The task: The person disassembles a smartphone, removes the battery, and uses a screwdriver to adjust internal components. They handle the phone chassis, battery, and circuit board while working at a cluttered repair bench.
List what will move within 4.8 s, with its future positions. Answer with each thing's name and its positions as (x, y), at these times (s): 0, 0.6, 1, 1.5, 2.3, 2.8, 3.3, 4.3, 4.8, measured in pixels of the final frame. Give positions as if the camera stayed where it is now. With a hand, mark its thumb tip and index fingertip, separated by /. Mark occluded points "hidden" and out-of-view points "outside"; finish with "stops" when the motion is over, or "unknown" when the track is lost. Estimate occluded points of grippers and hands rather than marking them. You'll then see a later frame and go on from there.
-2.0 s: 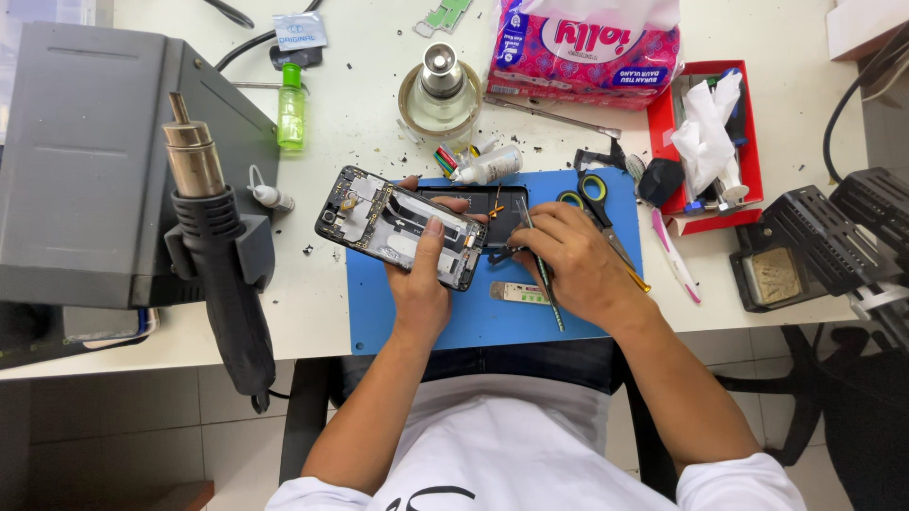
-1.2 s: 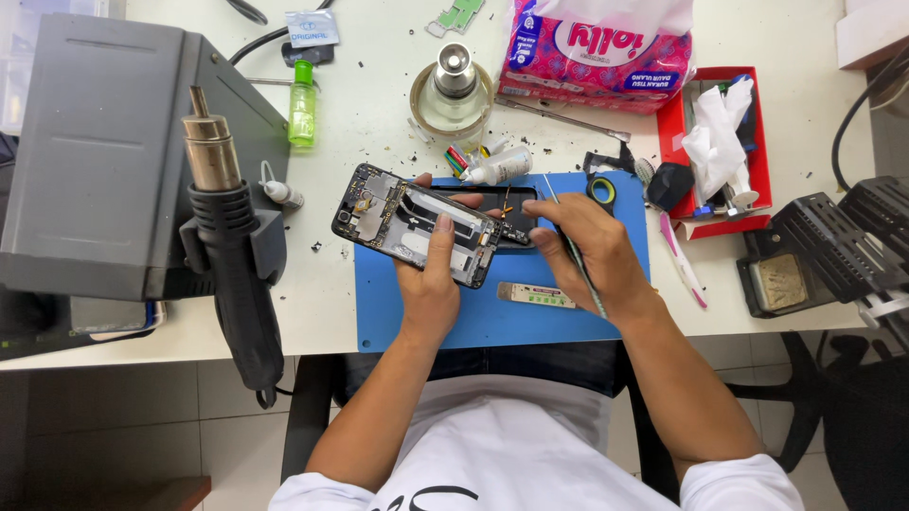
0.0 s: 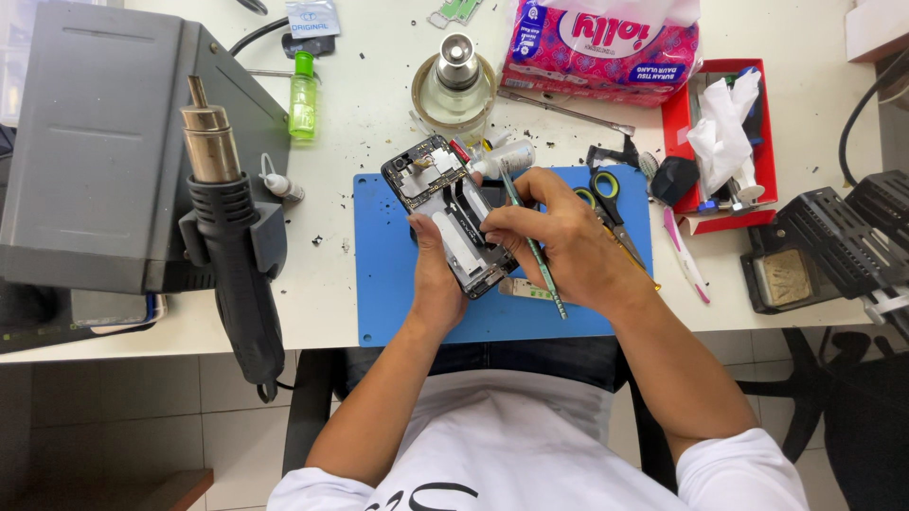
opened smartphone chassis: (450, 217) (455, 216) (460, 217) (499, 241) (476, 211) (471, 208) (488, 217) stops
metal tweezers with teal pattern: (535, 247) (565, 246) (576, 251) (578, 228) (603, 228) (586, 230) (560, 239) (532, 267) (533, 270)
phone main circuit board with metal shields: (426, 173) (429, 173) (435, 174) (490, 190) (476, 162) (468, 161) (465, 180) (471, 192) (475, 194)
left hand: (416, 204)/(480, 171) (420, 205)/(476, 172) (425, 208)/(480, 173) (466, 235)/(519, 216) (472, 179)/(471, 129) (467, 179)/(464, 136) (481, 201)/(469, 176) (481, 197)/(478, 237) (485, 199)/(482, 232)
right hand: (497, 227)/(484, 229) (516, 226)/(511, 227) (519, 226)/(518, 209) (533, 189)/(529, 157) (556, 193)/(545, 174) (544, 204)/(528, 177) (525, 204)/(513, 184) (497, 218)/(490, 193) (501, 219)/(492, 197)

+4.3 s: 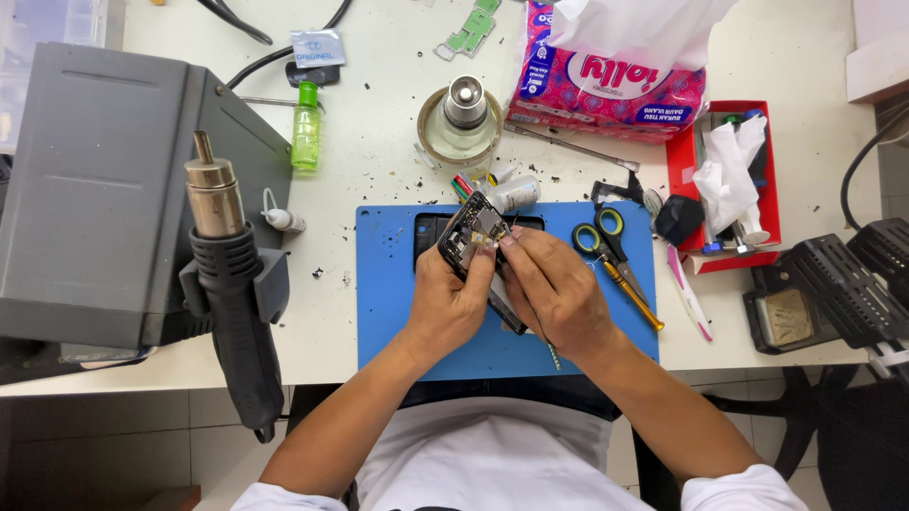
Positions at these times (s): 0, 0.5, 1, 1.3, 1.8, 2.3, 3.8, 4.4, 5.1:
opened smartphone chassis: (491, 263) (491, 264) (490, 265) (492, 266) (490, 267) (490, 266) (505, 284) (507, 285) (515, 274)
metal tweezers with teal pattern: (535, 312) (536, 314) (539, 315) (540, 313) (533, 310) (534, 306) (583, 275) (583, 280) (602, 266)
phone main circuit board with metal shields: (474, 233) (478, 235) (477, 235) (479, 235) (480, 238) (477, 237) (485, 235) (487, 237) (498, 238)
left hand: (484, 239)/(480, 278) (488, 241)/(484, 273) (488, 237)/(484, 273) (492, 236)/(492, 269) (495, 243)/(495, 266) (485, 246)/(494, 255) (497, 238)/(505, 236) (498, 238)/(504, 242) (514, 246)/(523, 243)
right hand: (500, 259)/(494, 237) (504, 260)/(496, 239) (513, 262)/(502, 241) (508, 265)/(498, 244) (502, 261)/(498, 243) (504, 260)/(497, 242) (531, 257)/(526, 227) (535, 256)/(530, 226) (543, 246)/(540, 238)

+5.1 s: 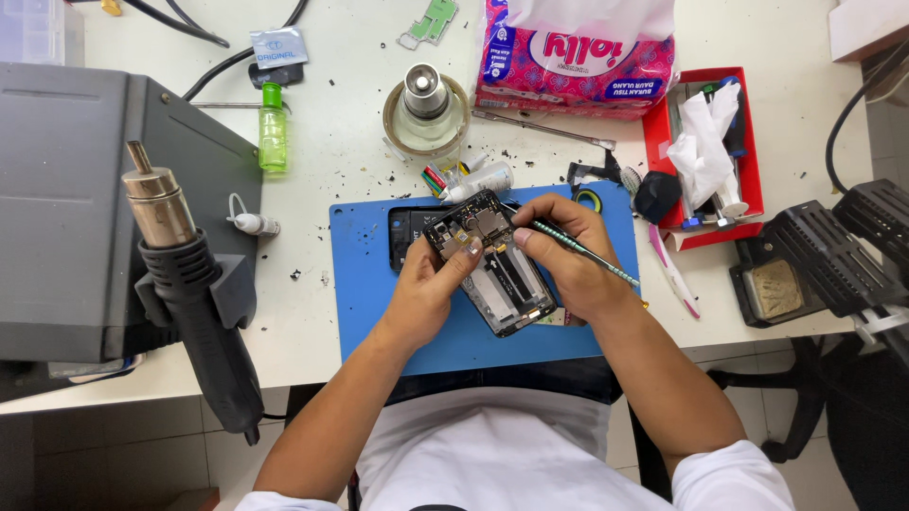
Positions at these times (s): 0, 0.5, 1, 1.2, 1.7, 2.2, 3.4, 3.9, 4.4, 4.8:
opened smartphone chassis: (490, 263) (489, 262) (489, 264) (489, 264) (488, 268) (487, 265) (468, 266) (470, 269) (475, 276) (479, 275)
metal tweezers with teal pattern: (578, 248) (576, 251) (574, 253) (573, 254) (577, 253) (581, 253) (573, 259) (586, 245) (594, 243) (595, 243)
left hand: (485, 235)/(495, 231) (485, 239)/(497, 233) (485, 241)/(500, 231) (485, 241)/(498, 233) (480, 230)/(495, 227) (468, 232)/(470, 197) (477, 252)/(430, 170) (481, 257)/(434, 170) (487, 264)/(443, 178) (501, 267)/(468, 215)
right hand: (518, 232)/(514, 224) (517, 233)/(514, 223) (516, 237)/(512, 228) (519, 239)/(514, 232) (519, 245)/(510, 226) (524, 241)/(518, 220) (523, 235)/(519, 219) (532, 228)/(524, 216) (542, 232)/(536, 216) (548, 231)/(541, 214)

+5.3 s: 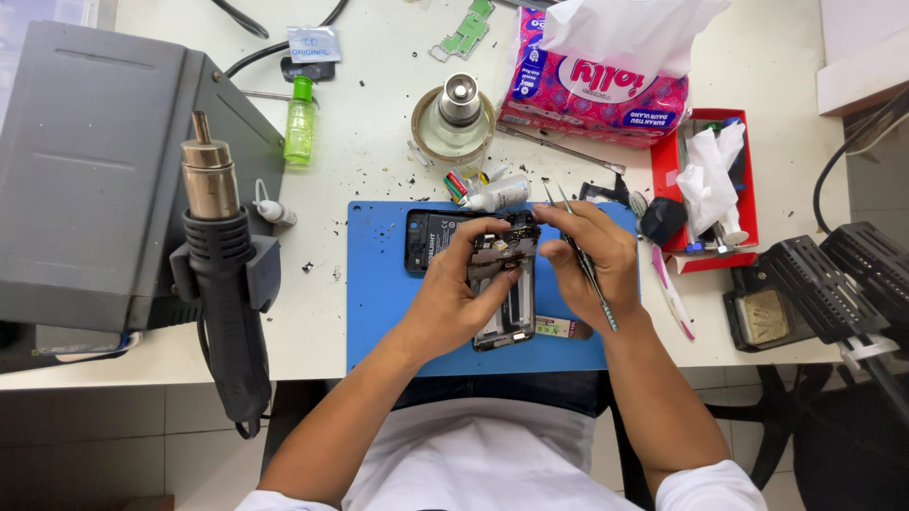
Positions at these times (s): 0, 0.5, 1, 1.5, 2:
metal tweezers with teal pattern: (587, 265) (593, 286) (583, 280) (592, 264) (609, 265)
phone main circuit board with metal shields: (500, 246) (504, 259) (506, 258) (509, 255) (522, 267)
left hand: (511, 275)/(509, 229) (510, 289)/(508, 211) (492, 253)/(510, 228) (503, 277)/(507, 210) (486, 284)/(490, 191)
right hand: (543, 245)/(539, 210) (535, 256)/(534, 247) (525, 243)/(519, 239) (535, 234)/(531, 227) (542, 249)/(546, 244)

